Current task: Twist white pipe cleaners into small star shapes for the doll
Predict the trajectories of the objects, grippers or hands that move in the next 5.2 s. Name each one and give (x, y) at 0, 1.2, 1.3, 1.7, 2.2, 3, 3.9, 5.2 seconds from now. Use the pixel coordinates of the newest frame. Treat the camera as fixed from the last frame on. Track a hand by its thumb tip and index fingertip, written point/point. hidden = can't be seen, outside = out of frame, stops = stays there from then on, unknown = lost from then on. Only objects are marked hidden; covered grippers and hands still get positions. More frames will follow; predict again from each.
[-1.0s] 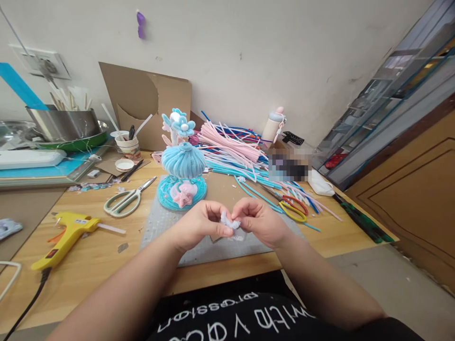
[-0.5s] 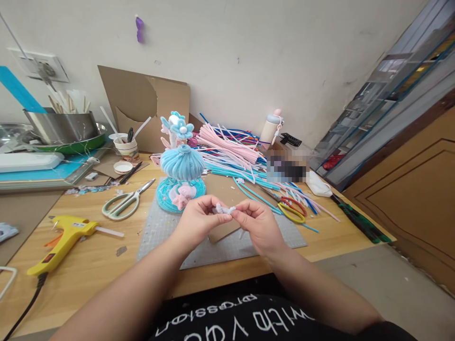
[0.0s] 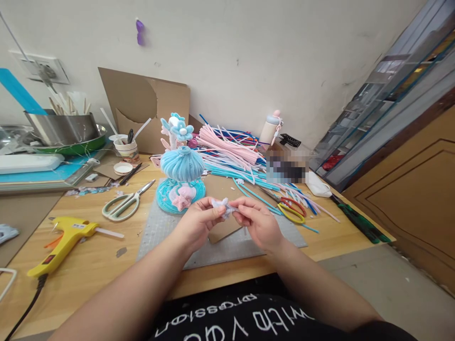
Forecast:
white pipe cleaner star: (223, 207) (224, 208) (223, 207) (231, 227) (231, 221) (229, 213) (229, 212) (225, 208)
left hand: (227, 208)/(221, 209) (228, 206)/(224, 206) (227, 205)/(223, 206) (237, 233)/(233, 229) (229, 214)/(226, 214) (227, 205)/(226, 208) (234, 213)/(229, 207) (236, 213)/(229, 208)
right hand: (239, 207)/(230, 207) (230, 210)/(233, 212) (231, 212)/(231, 215) (232, 225)/(232, 223) (237, 219)/(232, 220) (232, 209)/(232, 211) (237, 204)/(231, 211) (235, 208)/(237, 213)

